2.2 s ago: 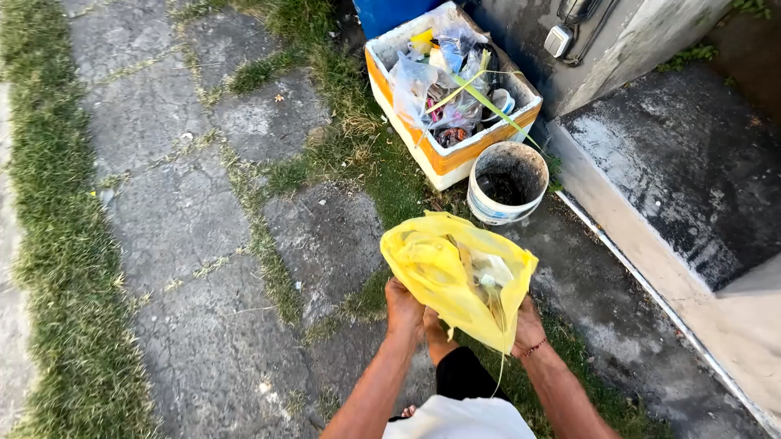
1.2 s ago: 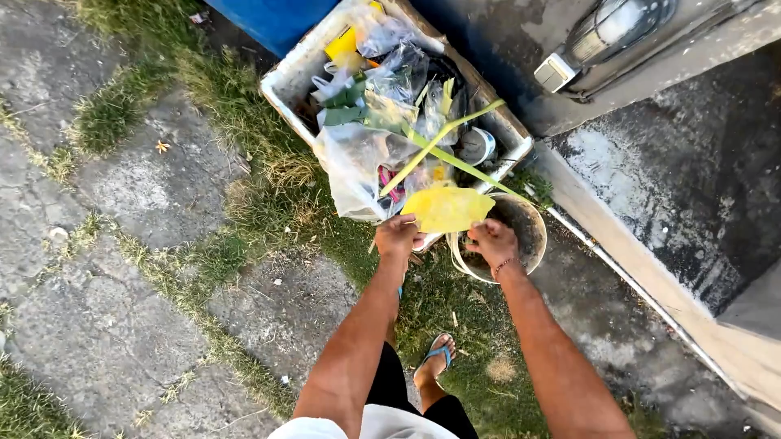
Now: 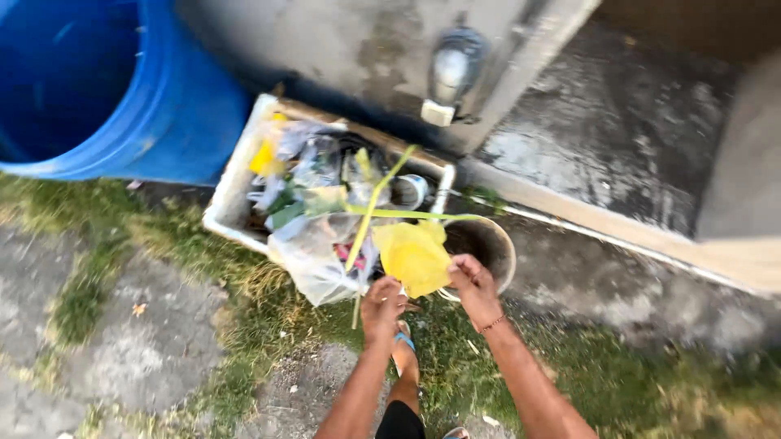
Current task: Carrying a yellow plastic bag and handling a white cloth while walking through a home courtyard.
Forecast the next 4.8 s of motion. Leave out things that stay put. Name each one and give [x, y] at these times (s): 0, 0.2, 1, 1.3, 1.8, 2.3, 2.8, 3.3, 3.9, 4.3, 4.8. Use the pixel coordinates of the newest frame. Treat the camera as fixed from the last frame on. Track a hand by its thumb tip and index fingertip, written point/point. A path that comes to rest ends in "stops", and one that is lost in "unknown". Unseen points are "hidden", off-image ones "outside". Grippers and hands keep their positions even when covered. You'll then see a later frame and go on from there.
yellow plastic bag: [412, 255] [472, 293] outside outside outside outside outside outside outside outside outside
left hand: [401, 288]/[401, 281] [427, 274]/[447, 274] outside outside outside outside outside outside outside outside outside
right hand: [450, 267]/[447, 266] [534, 354]/[529, 355] outside outside outside outside outside outside outside outside outside

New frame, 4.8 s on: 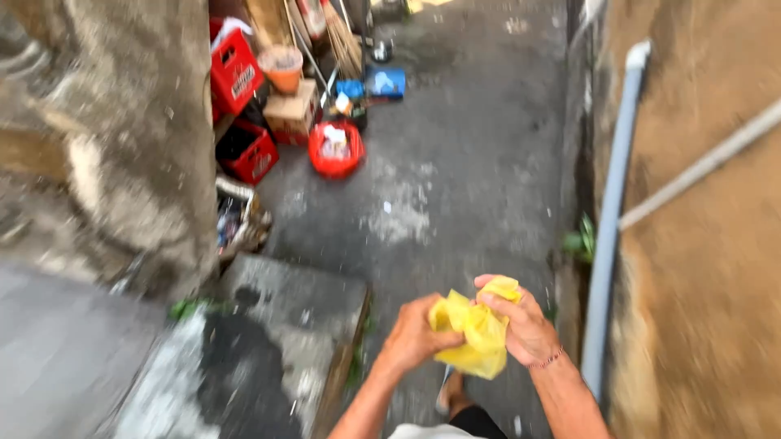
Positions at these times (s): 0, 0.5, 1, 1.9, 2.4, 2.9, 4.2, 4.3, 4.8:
yellow plastic bag: [475, 329] [463, 153] [493, 52] outside outside outside outside outside outside
left hand: [460, 329]/[450, 309] [431, 145]/[434, 143] [480, 39]/[478, 35] outside outside outside outside outside outside
right hand: [489, 298]/[480, 283] [491, 127]/[486, 120] [508, 47]/[506, 44] outside outside outside outside outside outside

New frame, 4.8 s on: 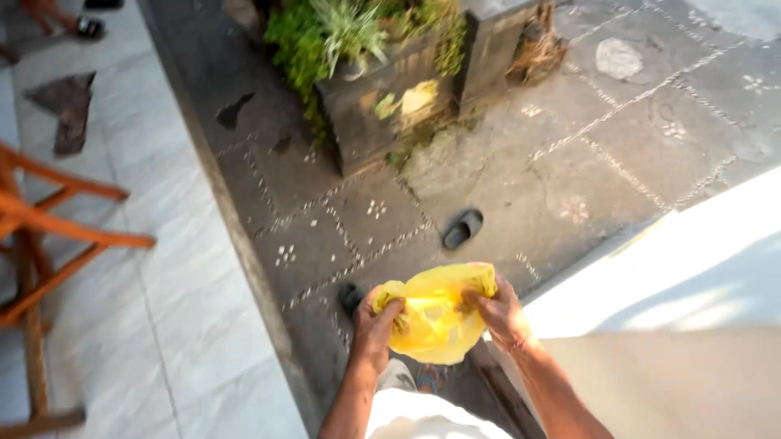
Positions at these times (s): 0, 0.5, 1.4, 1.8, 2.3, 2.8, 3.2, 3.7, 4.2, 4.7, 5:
yellow plastic bag: [436, 313] [492, 186] [674, 61] outside outside outside outside outside outside outside outside
left hand: [402, 297]/[403, 294] [460, 171]/[466, 167] [651, 35]/[657, 32] outside outside outside outside outside outside outside outside
right hand: [463, 288]/[461, 272] [534, 178]/[531, 171] [725, 67]/[717, 67] outside outside outside outside outside outside outside outside

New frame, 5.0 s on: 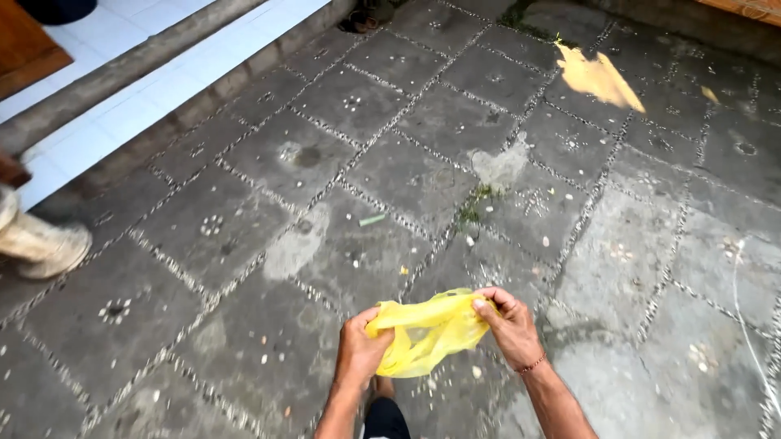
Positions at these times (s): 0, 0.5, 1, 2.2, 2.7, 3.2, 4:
yellow plastic bag: [428, 330] [416, 144] [433, 34] outside outside outside outside
left hand: [394, 327]/[397, 307] [387, 143]/[395, 132] [424, 30]/[421, 25] outside outside outside outside
right hand: [477, 304]/[472, 299] [451, 122]/[451, 122] [454, 20]/[448, 24] outside outside outside outside

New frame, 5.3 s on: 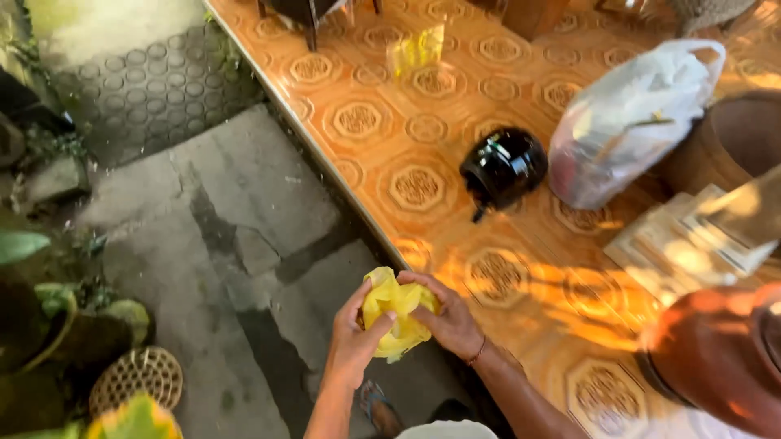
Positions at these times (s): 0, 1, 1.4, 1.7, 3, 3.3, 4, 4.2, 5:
yellow plastic bag: [395, 312] [357, 155] [355, 165] [337, 145] [408, 184] [417, 170] [409, 174] [405, 162] [407, 156]
left hand: [394, 312]/[378, 280] [359, 153]/[360, 144] [349, 162]/[359, 155] [337, 137]/[346, 131] [391, 176]/[401, 170] [406, 166]/[412, 163] [391, 156]/[395, 152] [384, 142]/[386, 140] [401, 145]/[410, 145]
right hand: [410, 309]/[403, 280] [364, 152]/[362, 137] [370, 157]/[368, 146] [343, 151]/[358, 131] [437, 185]/[442, 175] [429, 183]/[440, 174] [442, 181]/[444, 171] [447, 163]/[453, 154] [417, 170]/[438, 154]

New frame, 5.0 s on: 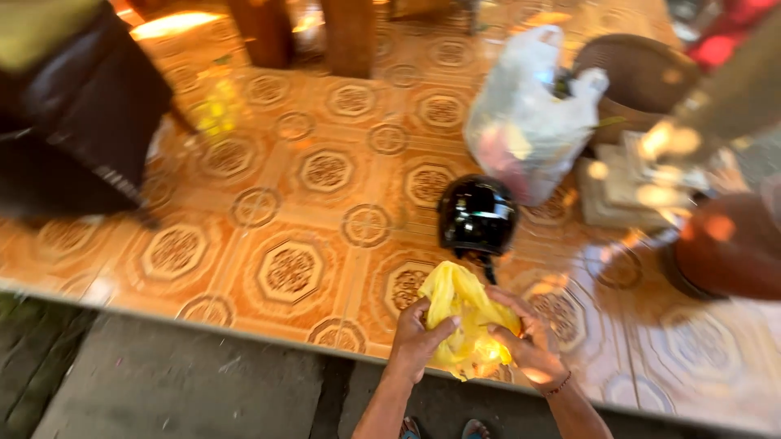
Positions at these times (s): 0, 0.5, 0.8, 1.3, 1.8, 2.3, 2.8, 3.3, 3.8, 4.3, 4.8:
yellow plastic bag: [466, 322] [537, 360] [601, 381] [599, 371] [480, 353] [468, 233] [436, 184] [433, 55] outside outside outside
left hand: [458, 320]/[455, 305] [515, 338]/[519, 325] [571, 353]/[573, 339] [569, 357]/[569, 339] [450, 339]/[450, 324] [447, 244]/[441, 217] [418, 175]/[412, 164] [415, 56]/[410, 52] outside outside outside
right hand: [491, 329]/[490, 293] [579, 357]/[579, 348] [644, 377]/[643, 365] [656, 363]/[644, 348] [524, 348]/[526, 318] [527, 222]/[502, 212] [470, 149]/[465, 149] [463, 25]/[455, 24] outside outside outside

